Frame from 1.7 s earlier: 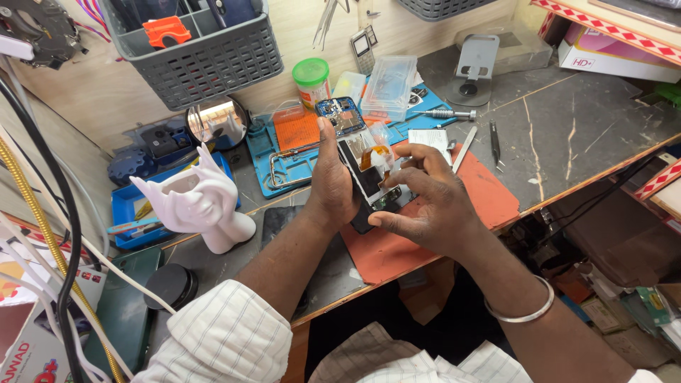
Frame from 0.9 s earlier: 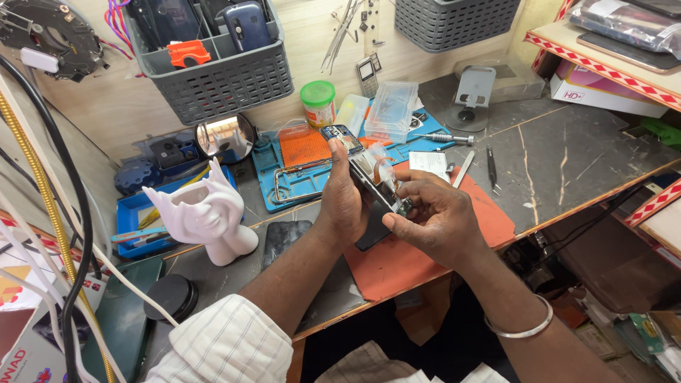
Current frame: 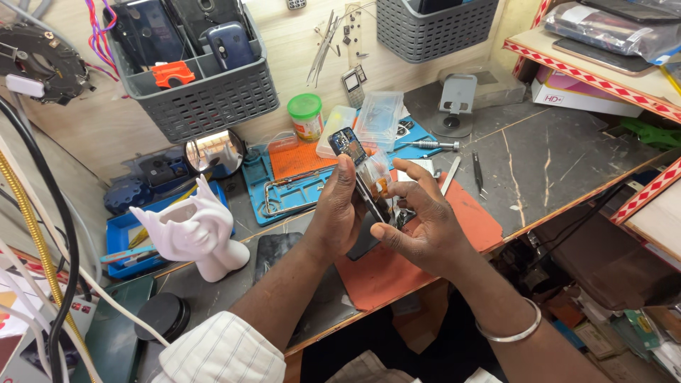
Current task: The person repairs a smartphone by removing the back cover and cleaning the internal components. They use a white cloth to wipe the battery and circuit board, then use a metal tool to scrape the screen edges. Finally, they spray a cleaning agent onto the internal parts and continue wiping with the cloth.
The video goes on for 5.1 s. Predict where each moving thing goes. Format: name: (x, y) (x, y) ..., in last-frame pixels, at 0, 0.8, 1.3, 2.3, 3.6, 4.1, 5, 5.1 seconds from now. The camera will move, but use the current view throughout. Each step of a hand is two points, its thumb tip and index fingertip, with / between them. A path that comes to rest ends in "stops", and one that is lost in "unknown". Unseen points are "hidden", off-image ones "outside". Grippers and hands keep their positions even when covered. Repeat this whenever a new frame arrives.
disassembled smartphone: (366, 182) (371, 187) (364, 193) (381, 208) (391, 211) stops
black tweezers: (478, 173) (478, 173) (478, 173) (485, 200) (438, 216) (438, 223) (424, 262) (421, 269)
left hand: (339, 159)/(375, 148) (342, 162)/(378, 158) (331, 154)/(379, 168) (377, 238)/(403, 200) (385, 244)/(407, 200) (382, 246)/(413, 208) (398, 248)/(414, 200) (396, 247)/(413, 200)
right hand: (374, 234)/(384, 191) (384, 225)/(403, 167) (377, 242)/(374, 221) (463, 214)/(468, 201) (431, 223)/(427, 213) (427, 228)/(426, 219) (404, 251)/(411, 246) (403, 253)/(411, 249)

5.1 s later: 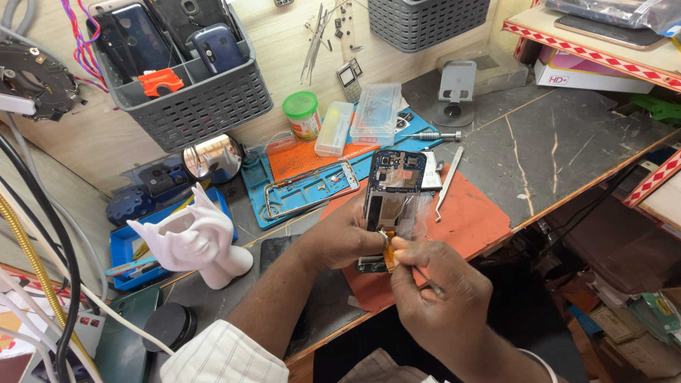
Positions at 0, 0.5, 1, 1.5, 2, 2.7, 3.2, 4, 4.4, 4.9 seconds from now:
disassembled smartphone: (390, 210) (390, 209) (376, 200) (370, 194) (371, 192) (379, 195) (378, 198) (386, 199) (397, 192) (410, 210)
black tweezers: (417, 269) (519, 206) (508, 165) (487, 173) (487, 173) (487, 173) (487, 173) (487, 173) (487, 173) (491, 177)
left hand: (393, 246)/(408, 197) (382, 243)/(403, 197) (377, 227)/(400, 188) (339, 170)/(394, 186) (363, 180)/(375, 152) (392, 201)/(348, 153) (386, 194)/(360, 158) (392, 217)/(358, 168) (390, 188)/(384, 168) (397, 208)/(403, 190)
right hand: (397, 254)/(405, 249) (496, 201)/(498, 195) (502, 156)/(523, 142) (363, 270)/(386, 219) (380, 246)/(385, 210) (409, 231)/(388, 204) (412, 222)/(386, 208) (415, 224)/(391, 208) (434, 207)/(404, 199) (481, 179)/(485, 171)

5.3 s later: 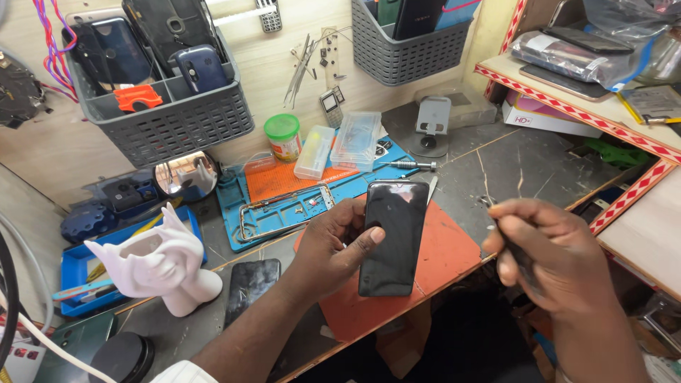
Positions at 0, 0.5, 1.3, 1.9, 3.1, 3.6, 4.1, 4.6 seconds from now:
disassembled smartphone: (393, 238) (395, 241) (389, 237) (389, 240) (396, 242) (395, 242) (390, 252) (390, 252)
black tweezers: (513, 245) (526, 218) (456, 261) (493, 247) (493, 218) (485, 219) stops
left hand: (381, 234)/(385, 214) (383, 235)/(386, 218) (383, 231)/(373, 188) (384, 239)/(378, 241) (378, 248)/(376, 187) (378, 248)/(380, 196) (391, 260)/(401, 243) (391, 261)/(399, 243)
right hand: (517, 217)/(498, 206) (499, 227)/(480, 206) (416, 253)/(421, 245) (452, 229)/(462, 221) (454, 206)/(466, 200) (449, 207)/(460, 199) stops

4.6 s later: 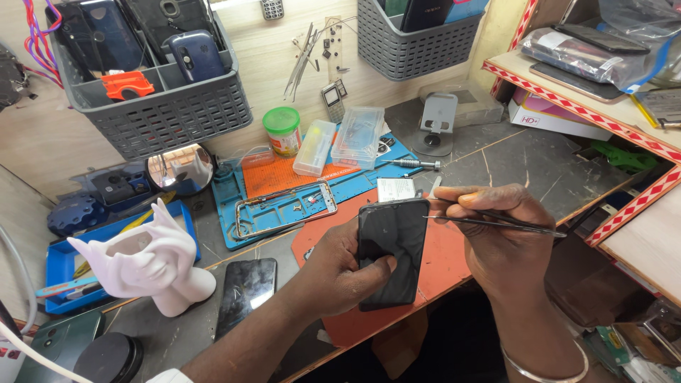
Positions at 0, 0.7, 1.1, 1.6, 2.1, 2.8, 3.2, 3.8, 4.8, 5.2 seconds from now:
disassembled smartphone: (392, 254) (391, 253) (390, 253) (390, 254) (389, 256) (366, 229) (351, 231) (346, 237) (346, 234) (342, 230)
black tweezers: (496, 222) (488, 220) (484, 225) (483, 208) (478, 191) (482, 273) (453, 291) (409, 313) (402, 297) (402, 304)
left hand: (392, 264)/(401, 244) (394, 262)/(402, 248) (396, 264)/(405, 248) (395, 268)/(398, 258) (390, 270)/(401, 249) (353, 208)/(360, 197) (331, 193)/(366, 194) (298, 187)/(347, 194) (300, 187)/(351, 189) (294, 184)/(346, 186)
right hand: (458, 213)/(468, 204) (450, 207)/(460, 198) (439, 206)/(451, 203) (443, 199)/(459, 192) (446, 191)/(454, 182) (457, 257)/(444, 245) (427, 287)/(425, 273) (379, 316)/(375, 303) (374, 301)/(373, 299) (370, 308)/(367, 304)

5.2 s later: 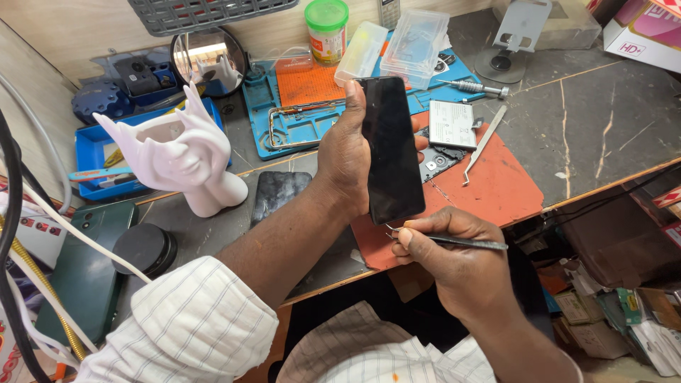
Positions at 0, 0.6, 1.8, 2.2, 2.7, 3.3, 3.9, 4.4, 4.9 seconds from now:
disassembled smartphone: (390, 150) (388, 154) (391, 153) (391, 157) (390, 154) (406, 163) (416, 153) (395, 171) (391, 171)
black tweezers: (447, 238) (448, 257) (445, 233) (449, 259) (443, 267) (543, 219) (480, 245) (490, 227) (498, 207)
left hand: (345, 85)/(402, 99) (334, 92)/(392, 106) (349, 88)/(401, 102) (336, 92)/(398, 108) (335, 93)/(395, 110) (393, 96)/(427, 114) (383, 85)/(393, 87) (391, 94)/(420, 80) (350, 71)/(415, 84)
right hand: (410, 237)/(407, 233) (407, 246)/(408, 237) (408, 229)/(407, 226) (405, 246)/(407, 239) (401, 250)/(405, 240) (508, 205)/(505, 191) (439, 216)/(454, 187) (487, 274)/(488, 190) (486, 219)/(480, 207)

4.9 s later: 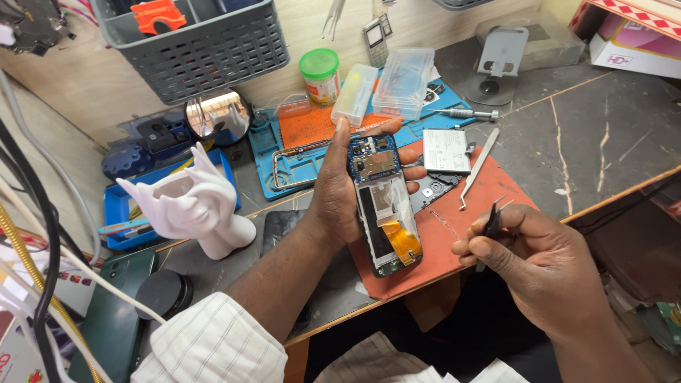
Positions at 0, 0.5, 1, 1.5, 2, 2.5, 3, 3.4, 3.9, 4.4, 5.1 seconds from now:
black tweezers: (491, 230) (446, 223) (479, 229) (464, 250) (460, 253) (452, 233) (434, 211) (431, 223) (419, 213) (410, 202) (404, 207)
left hand: (335, 120)/(398, 123) (340, 121)/(403, 123) (339, 123)/(399, 124) (342, 126)/(400, 127) (340, 125)/(400, 127) (346, 127)/(404, 128) (347, 128)/(405, 125) (350, 128)/(408, 125) (355, 127)/(410, 126) stops
right hand: (480, 243)/(475, 231) (414, 231)/(407, 217) (471, 219)/(463, 225) (452, 265)/(453, 249) (449, 259)/(452, 247) (443, 245)/(442, 234) (423, 225)/(424, 217) (414, 238)/(419, 229) (400, 236)/(408, 227) (402, 224)/(408, 215) (394, 223)/(402, 216)

